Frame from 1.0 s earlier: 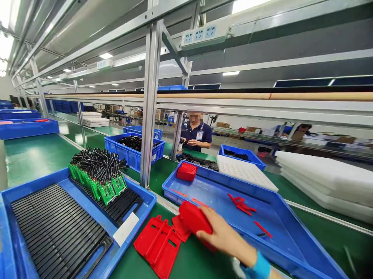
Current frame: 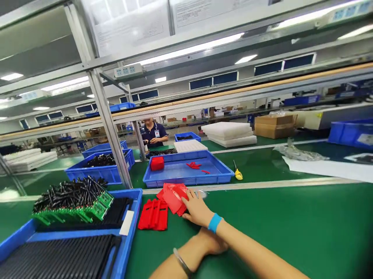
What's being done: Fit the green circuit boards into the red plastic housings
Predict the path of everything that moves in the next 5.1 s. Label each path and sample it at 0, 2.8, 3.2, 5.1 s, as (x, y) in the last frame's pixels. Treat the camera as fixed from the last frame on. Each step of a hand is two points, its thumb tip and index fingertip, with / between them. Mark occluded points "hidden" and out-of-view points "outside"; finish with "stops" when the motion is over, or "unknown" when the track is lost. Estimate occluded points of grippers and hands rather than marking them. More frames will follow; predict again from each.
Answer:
right hand: (183, 216)/(181, 197) (219, 259)/(202, 229) (220, 260)/(203, 231) unknown

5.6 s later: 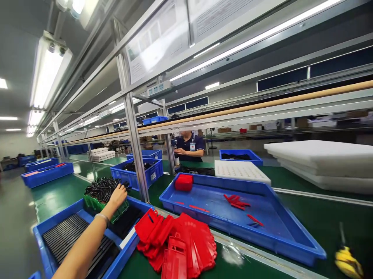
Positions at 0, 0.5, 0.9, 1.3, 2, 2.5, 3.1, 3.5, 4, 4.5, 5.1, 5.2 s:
green circuit board with black cables: hidden (153, 183) outside outside outside outside outside outside outside stops
green circuit board with black cables: hidden (167, 193) outside outside outside outside outside outside outside outside outside outside
left hand: (130, 195)/(129, 193) (144, 193)/(141, 192) outside outside outside outside outside outside outside outside stops

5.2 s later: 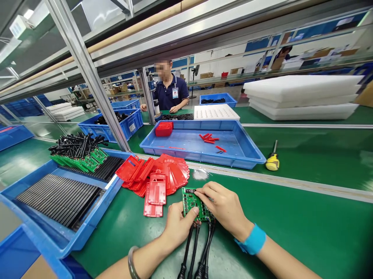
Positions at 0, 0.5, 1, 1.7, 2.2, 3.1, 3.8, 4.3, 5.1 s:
green circuit board with black cables: (191, 203) (191, 204) (190, 203) (188, 201) (195, 206) (171, 211) (128, 206) stops
green circuit board with black cables: (206, 206) (207, 207) (207, 203) (210, 203) (222, 217) (222, 214) (226, 194) (222, 197) (205, 217)
red plastic housing with window: (157, 188) (157, 188) (157, 188) (157, 188) (157, 188) (157, 188) (160, 192) (195, 196) (194, 218)
left hand: (198, 207)/(199, 213) (198, 207)/(199, 214) (198, 205)/(198, 212) (187, 194)/(196, 203) (195, 205)/(203, 213) (169, 213)/(173, 217) (154, 192)/(154, 180) (194, 209)/(198, 191) (202, 216)/(196, 197)
right hand: (198, 190)/(198, 194) (198, 189)/(198, 194) (200, 174)/(204, 183) (222, 192)/(212, 209) (226, 217)/(212, 226) (223, 216)/(217, 219) (243, 210)/(230, 204) (233, 217)/(219, 193) (216, 241)/(208, 217)

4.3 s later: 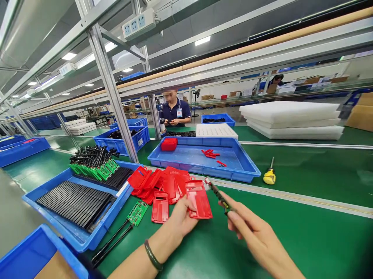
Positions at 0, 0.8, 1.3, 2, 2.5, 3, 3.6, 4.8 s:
green circuit board with black cables: (220, 198) (207, 218) (201, 221) (209, 231) (210, 236) (210, 238) (209, 236) (226, 263)
red plastic housing with window: (198, 201) (196, 216) (196, 217) (207, 225) (207, 231) (208, 233) (207, 231) (227, 257)
left hand: (198, 210)/(201, 196) (204, 214)/(199, 202) (203, 215)/(193, 199) (210, 218)/(205, 204) (209, 214)/(209, 210) (211, 218)/(210, 212) (212, 217)/(210, 214) (232, 268)/(253, 277)
right hand: (227, 212)/(218, 196) (217, 239)/(210, 218) (211, 243)/(203, 222) (212, 235)/(213, 251) (214, 238)/(223, 261) (212, 237)/(218, 257) (211, 236)/(214, 250) (221, 227)/(211, 221)

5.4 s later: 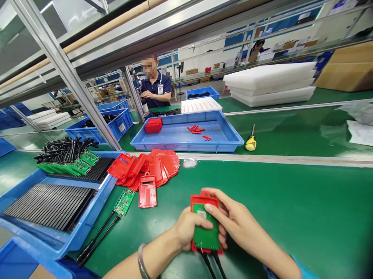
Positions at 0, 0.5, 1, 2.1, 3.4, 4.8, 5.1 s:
green circuit board with black cables: (206, 227) (176, 198) (177, 201) (176, 201) (177, 202) (198, 191) (197, 193)
red plastic housing with window: (205, 223) (174, 197) (176, 200) (174, 200) (176, 200) (197, 190) (196, 191)
left hand: (207, 224)/(220, 219) (176, 191)/(176, 183) (176, 191)/(178, 185) (175, 191)/(177, 185) (176, 193)/(179, 186) (202, 198)/(202, 194) (205, 203)/(202, 196)
right hand: (207, 204)/(202, 197) (193, 222)/(193, 226) (195, 226)/(190, 228) (189, 226)/(189, 237) (197, 214)/(203, 234) (204, 202)/(205, 206) (202, 204)/(203, 208)

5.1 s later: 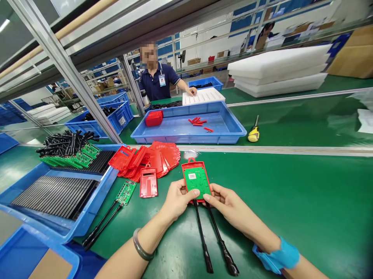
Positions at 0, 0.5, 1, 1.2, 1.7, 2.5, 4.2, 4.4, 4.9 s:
green circuit board with black cables: (197, 183) (202, 177) (209, 187) (210, 187) (211, 189) (204, 184) (206, 195) (202, 191) (200, 189)
red plastic housing with window: (196, 181) (202, 175) (210, 185) (211, 185) (211, 186) (205, 181) (205, 191) (202, 189) (200, 187)
flat red plastic cover: hidden hidden hidden hidden hidden hidden (157, 150) (198, 145) (223, 186)
left hand: (205, 192)/(203, 185) (205, 189)/(203, 183) (214, 200)/(205, 194) (214, 200)/(206, 195) (216, 203)/(197, 195) (211, 196)/(196, 189) (208, 218)/(215, 204) (209, 208)/(212, 195) (213, 200)/(206, 187)
right hand: (202, 194)/(203, 197) (203, 191)/(204, 191) (204, 189)/(200, 184) (203, 189)/(203, 185) (202, 192)/(199, 185) (207, 186)/(202, 183) (160, 144)/(166, 141) (198, 150)/(202, 141) (228, 181)/(225, 182)

